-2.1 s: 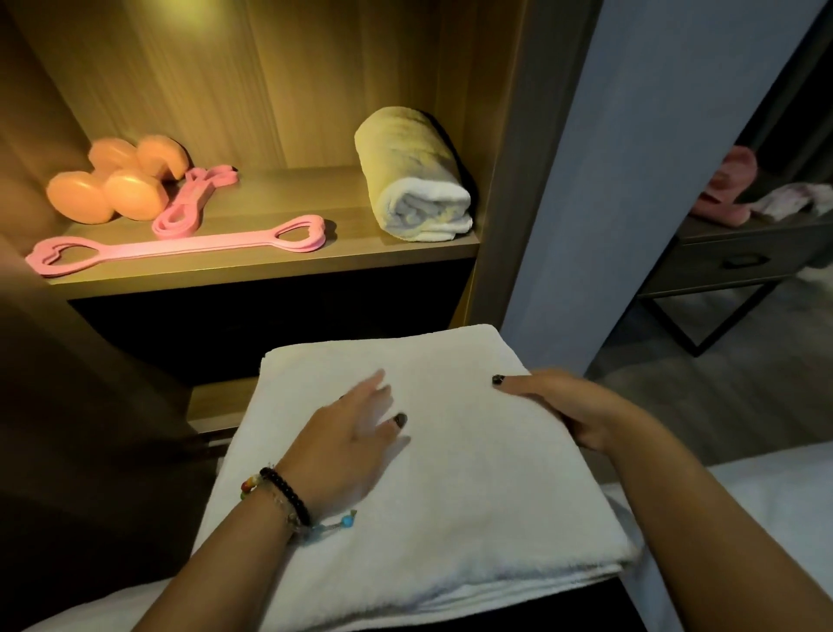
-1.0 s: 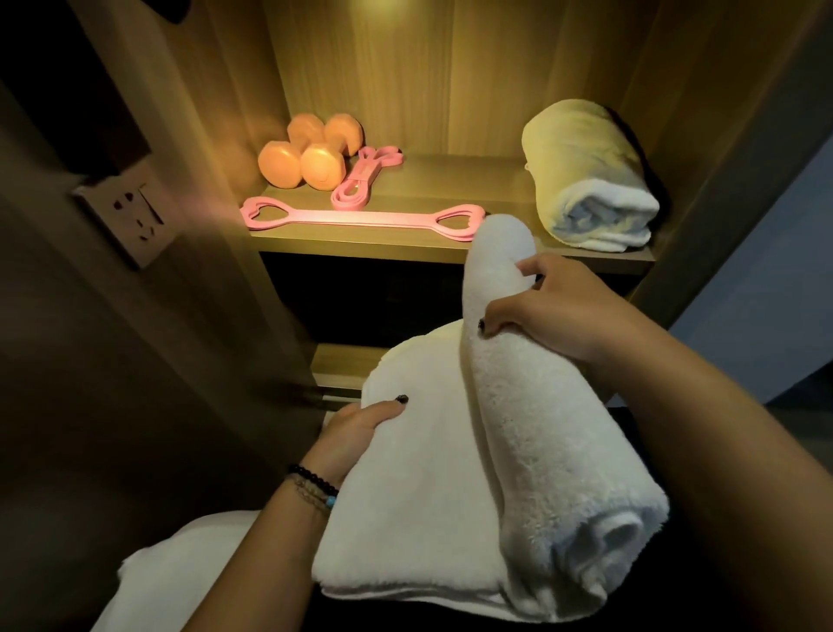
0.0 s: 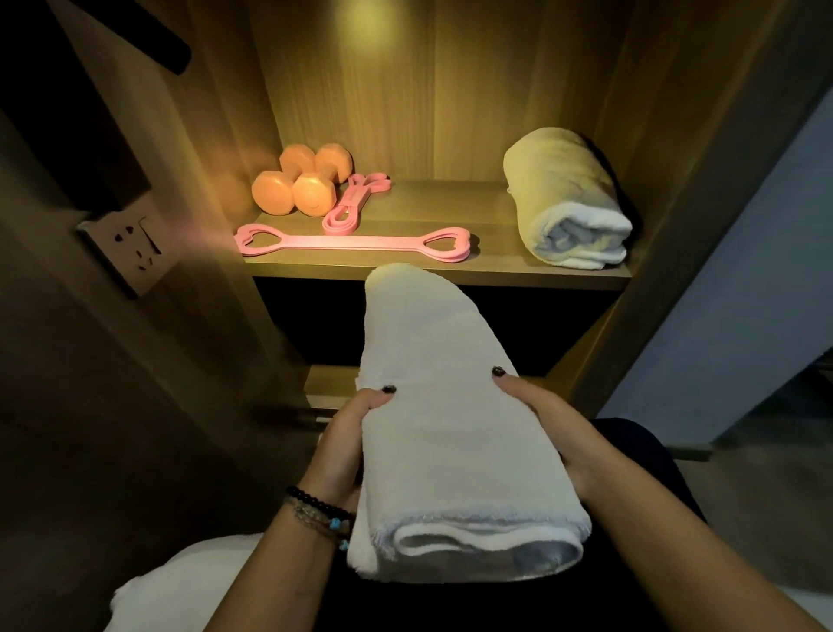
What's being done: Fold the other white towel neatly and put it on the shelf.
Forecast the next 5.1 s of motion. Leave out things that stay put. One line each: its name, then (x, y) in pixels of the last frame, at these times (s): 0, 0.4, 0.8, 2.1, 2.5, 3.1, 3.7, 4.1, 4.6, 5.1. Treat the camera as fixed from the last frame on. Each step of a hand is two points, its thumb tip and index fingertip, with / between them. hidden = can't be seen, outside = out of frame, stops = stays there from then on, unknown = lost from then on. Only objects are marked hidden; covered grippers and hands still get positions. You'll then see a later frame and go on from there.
white towel: (449, 430) (497, 416) (516, 418) (550, 242) (555, 182) (564, 165) (553, 186) (545, 208) (549, 195) (569, 151)
left hand: (401, 407)/(417, 432) (465, 369)/(482, 386) (479, 312)/(478, 326) (541, 85)/(557, 84) (566, 129)/(561, 154) (552, 141)/(546, 169) (546, 158)/(518, 141) (567, 140)/(562, 117) (560, 148)/(550, 126) (572, 189)/(559, 159)
right hand: (486, 378)/(462, 398) (563, 413)/(516, 390) (597, 438)/(546, 416) (635, 231)/(610, 233) (606, 161)/(606, 187) (635, 149)/(638, 156) (588, 156)/(583, 145) (587, 159)/(593, 148) (589, 154)/(597, 141) (611, 186)/(606, 175)

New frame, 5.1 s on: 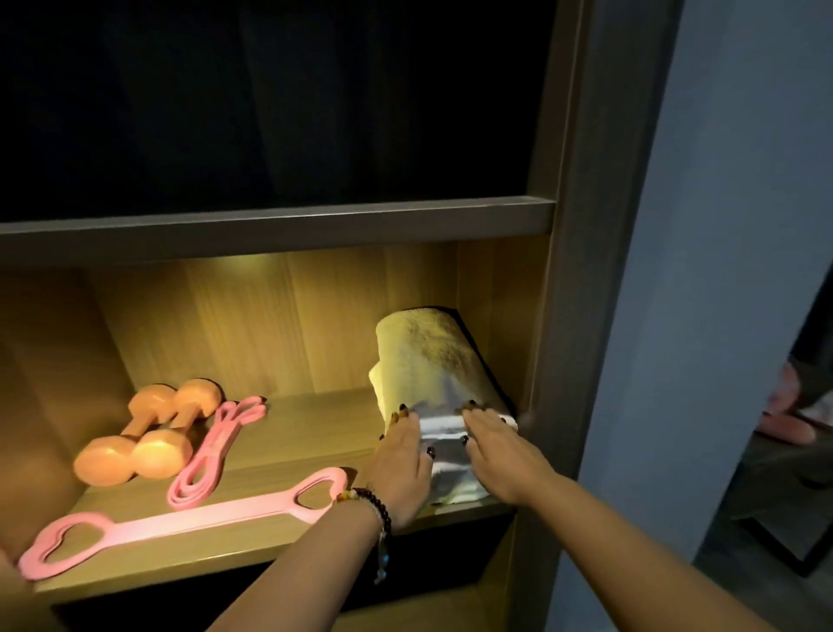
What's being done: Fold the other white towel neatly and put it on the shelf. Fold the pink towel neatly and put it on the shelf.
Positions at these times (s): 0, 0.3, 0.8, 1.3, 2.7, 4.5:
pink towel: (782, 408) (782, 408) (782, 408) (782, 408) (782, 408) (758, 390)
left hand: (430, 445)/(414, 406) (421, 535)/(406, 460) outside/(456, 593) (584, 574)/(577, 505) outside (779, 339)/(743, 337)
right hand: (466, 436)/(462, 415) (483, 517)/(472, 456) outside/(568, 583) (638, 597)/(653, 517) outside outside/(826, 307)

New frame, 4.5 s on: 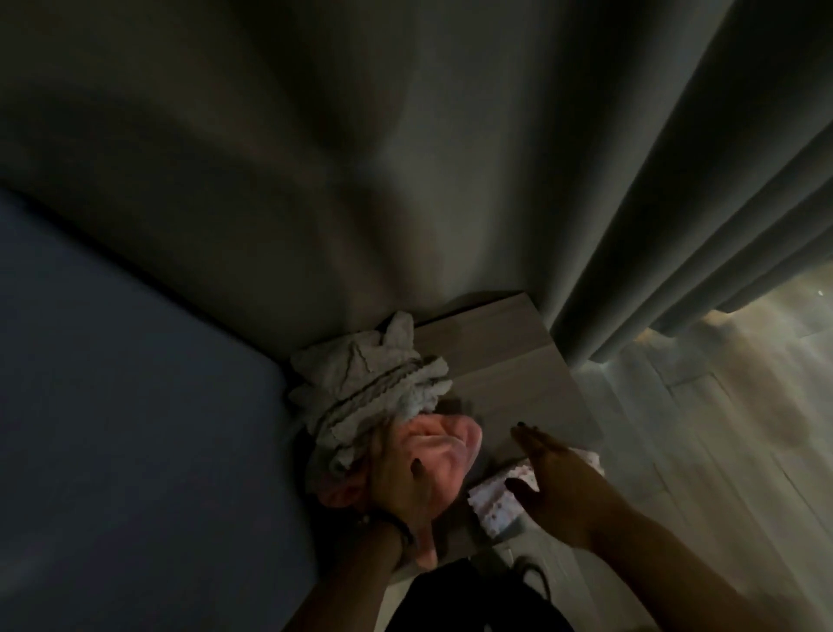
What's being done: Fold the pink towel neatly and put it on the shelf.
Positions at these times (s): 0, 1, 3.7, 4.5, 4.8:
pink towel: (436, 463) (392, 389) (325, 604) outside outside
grey textured cloth: (375, 407) hidden (409, 467) outside outside
left hand: (430, 460)/(403, 431) (290, 340)/(295, 350) outside unknown
right hand: (504, 472)/(511, 415) (434, 468)/(416, 296) (413, 419)/(403, 410) unknown

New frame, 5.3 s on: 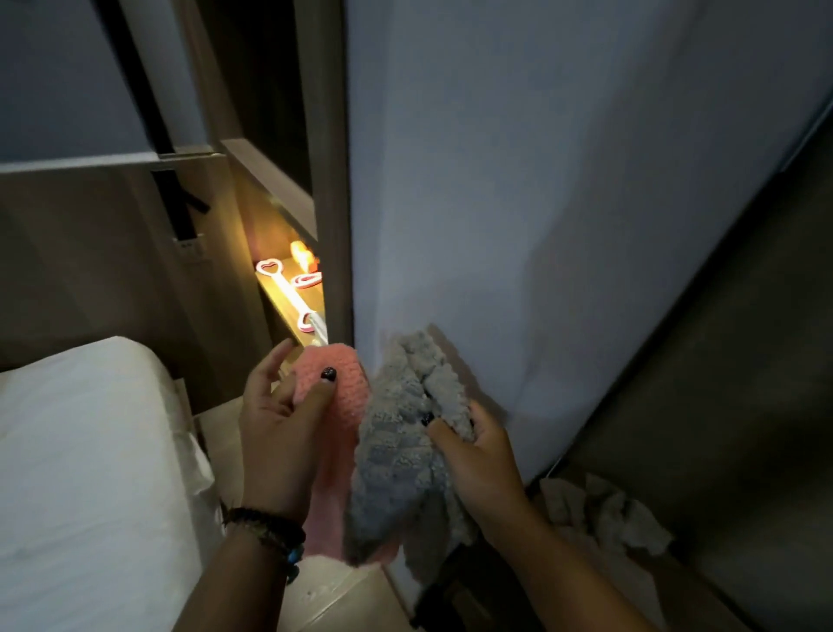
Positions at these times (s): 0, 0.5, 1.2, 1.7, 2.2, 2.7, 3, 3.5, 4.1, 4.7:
pink towel: (333, 450) (264, 401) (210, 265) (202, 233) (216, 203) (231, 233) (243, 280) (202, 324) (210, 307) (204, 311)
grey textured cloth: (406, 450) (332, 396) (285, 335) (285, 313) (268, 283) (268, 306) (271, 346) (261, 376) (341, 299) (342, 311)
left hand: (326, 377)/(294, 338) (263, 346)/(247, 338) (216, 242)/(212, 219) (222, 212)/(232, 208) (230, 189)/(230, 179) (241, 223)/(244, 212) (252, 274)/(248, 263) (225, 299)/(223, 298) (231, 281)/(233, 276) (226, 293)/(227, 288)
right hand: (426, 420)/(422, 403) (324, 345)/(337, 313) (271, 260)/(266, 223) (264, 232)/(257, 222) (239, 204)/(234, 206) (246, 235)/(251, 238) (248, 285)/(255, 287) (232, 311)/(234, 309) (314, 266)/(321, 267) (237, 291)/(234, 298)

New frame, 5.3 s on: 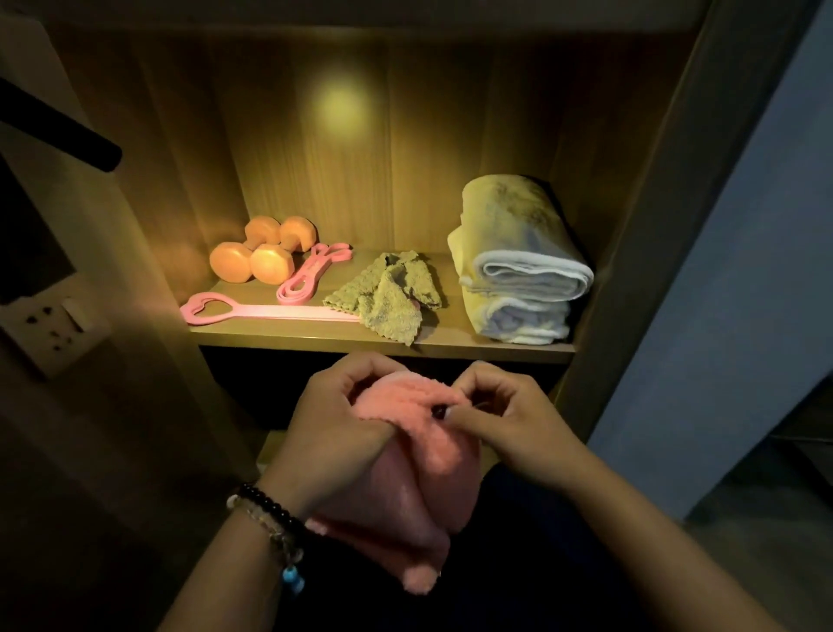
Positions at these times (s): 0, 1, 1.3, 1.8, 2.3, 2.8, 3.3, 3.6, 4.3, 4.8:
pink towel: (410, 469) (431, 445) (454, 437) (423, 480) (433, 456) (419, 445) (437, 460) (422, 467) (451, 454) (428, 445)
left hand: (410, 416)/(418, 387) (386, 408)/(365, 395) (386, 434)/(365, 430) (412, 413)/(416, 427) (396, 426)/(388, 427) (351, 400)/(364, 397) (431, 430)/(433, 397) (369, 398)/(380, 412) (435, 411)/(444, 378) (323, 404)/(328, 402)
right hand: (439, 417)/(447, 418) (504, 337)/(533, 346) (550, 332)/(549, 331) (428, 418)/(412, 365) (440, 389)/(426, 390) (455, 392)/(434, 362) (442, 397)/(428, 390) (425, 413)/(418, 391) (459, 393)/(447, 388) (513, 386)/(506, 383)

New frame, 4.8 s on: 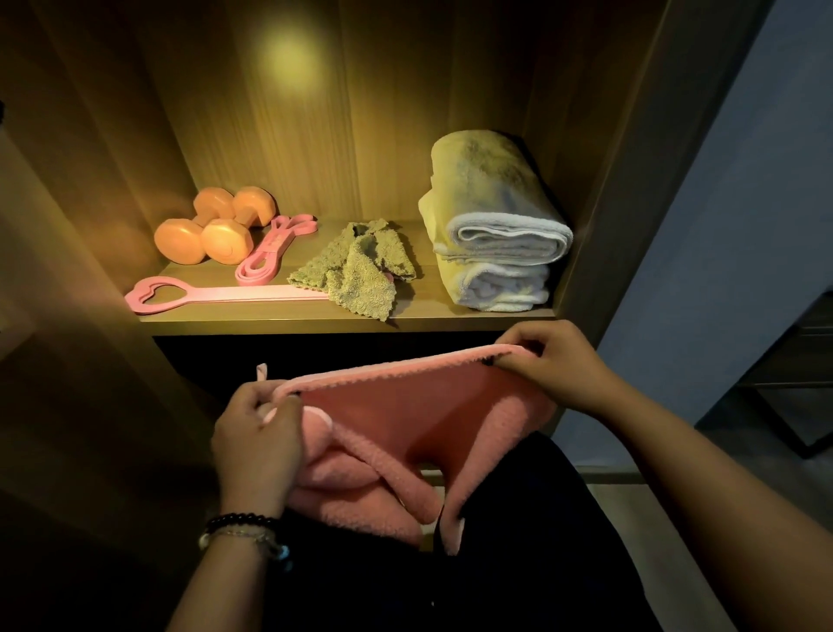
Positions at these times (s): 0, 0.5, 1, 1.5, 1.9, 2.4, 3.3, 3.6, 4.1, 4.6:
pink towel: (410, 430) (428, 447) (435, 420) (401, 389) (413, 361) (414, 394) (405, 307) (431, 318) (442, 325) (435, 340)
left hand: (292, 395)/(297, 393) (383, 402)/(392, 405) (366, 367)/(357, 348) (351, 301)/(346, 288) (389, 279)/(401, 259) (396, 293)/(396, 273) (262, 208)/(266, 201) (275, 241)/(283, 248) (290, 271)/(293, 269) (285, 264)/(288, 274)
right hand: (495, 360)/(489, 358) (440, 394)/(436, 382) (512, 329)/(496, 317) (427, 306)/(418, 311) (401, 261)/(413, 270) (403, 263)/(411, 277) (512, 270)/(525, 249) (563, 249)/(563, 234) (560, 241)/(573, 246) (568, 242)/(565, 245)

